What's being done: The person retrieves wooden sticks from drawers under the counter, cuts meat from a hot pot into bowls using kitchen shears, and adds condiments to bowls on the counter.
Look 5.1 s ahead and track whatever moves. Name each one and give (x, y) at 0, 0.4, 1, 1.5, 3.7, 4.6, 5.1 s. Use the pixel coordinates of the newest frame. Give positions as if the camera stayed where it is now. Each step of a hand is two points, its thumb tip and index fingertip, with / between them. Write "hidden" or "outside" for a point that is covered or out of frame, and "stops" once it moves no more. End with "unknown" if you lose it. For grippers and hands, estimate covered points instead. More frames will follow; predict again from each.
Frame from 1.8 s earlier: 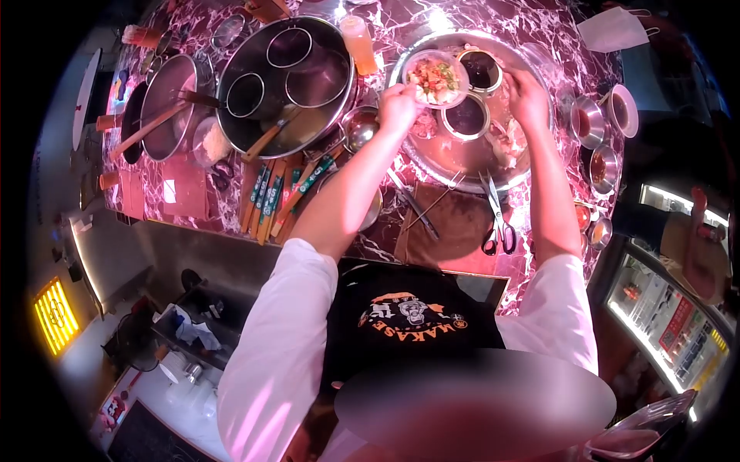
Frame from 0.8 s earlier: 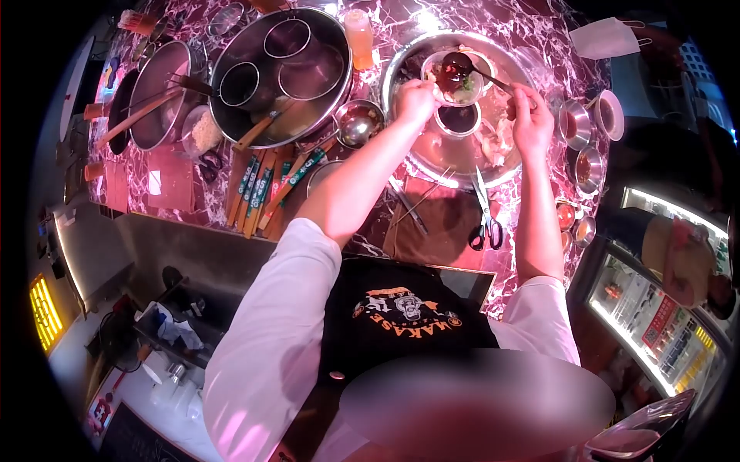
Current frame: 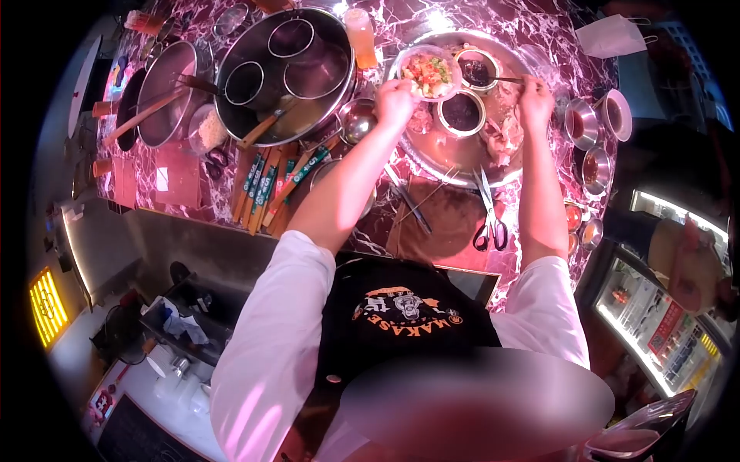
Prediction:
clear plastic bowl of food: (429, 73) (453, 82) (461, 203) (467, 217) (467, 217) (468, 235) (464, 232)
small metal sauce ladle: (499, 79) (495, 83) hidden hidden hidden (482, 101) hidden
clear plastic bowl lid: hidden hidden hidden hidden (478, 215) (468, 233) (466, 230)
left hand: (408, 80)/(412, 88) (432, 89)/(434, 94) (436, 208)/(436, 214) (356, 256)/(364, 244) (388, 300)/(393, 297) (454, 265)/(482, 242) (296, 235)/(295, 228)
right hand: (527, 77)/(522, 79) (538, 110)/(533, 105) (482, 77)/(485, 77) (444, 215)/(443, 184) (484, 242)/(485, 240) (476, 243)/(486, 233) (447, 260)/(441, 258)

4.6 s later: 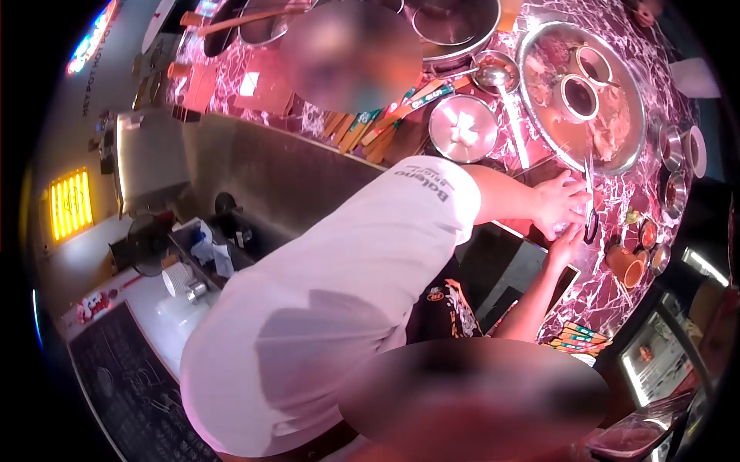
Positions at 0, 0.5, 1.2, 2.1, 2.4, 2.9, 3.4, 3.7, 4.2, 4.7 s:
bunch of wooden sticks with green labels: (376, 122) (376, 122) (386, 102) (378, 99) (387, 96) (365, 109) (367, 100) (386, 72) (420, 274) (371, 136)
left hand: (554, 238)/(585, 221) (409, 151)/(410, 143) (364, 119)/(357, 104) (368, 117)/(363, 111) (376, 111)/(368, 101) (350, 128)/(350, 115) (375, 108)/(381, 103) (387, 121)/(389, 117) (364, 257)/(362, 252) (215, 133)/(217, 130)
right hand: (575, 223)/(582, 219) (542, 236)/(534, 233) (374, 119)/(408, 122) (515, 205)/(528, 193) (517, 210)/(530, 207) (431, 188)/(438, 179) (345, 99)/(356, 86) (353, 90)/(378, 76) (397, 251)/(404, 256) (354, 130)/(377, 126)

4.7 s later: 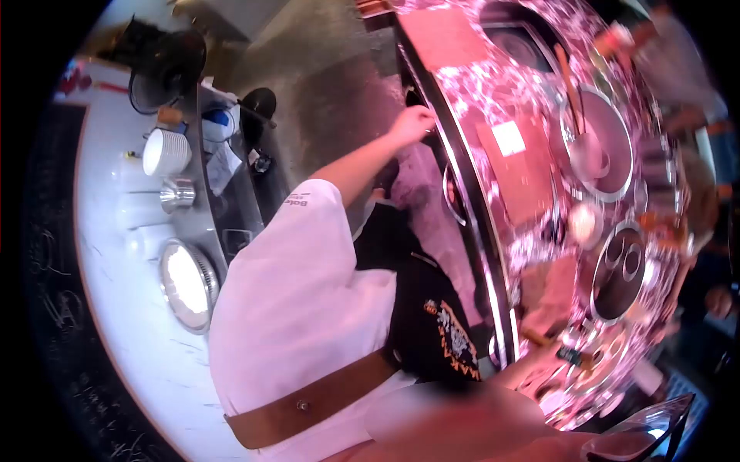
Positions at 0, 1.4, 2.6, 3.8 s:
bunch of wooden sticks with green labels: (563, 351) (541, 67) (686, 183) hidden
orange cup: hidden outside (657, 180) hidden
left hand: (436, 122)/(436, 119) outside (663, 184)/(664, 176) (583, 111)/(581, 106)
right hand: (562, 340)/(567, 346) (528, 56)/(531, 62) (592, 299)/(600, 303) (548, 407)/(547, 403)

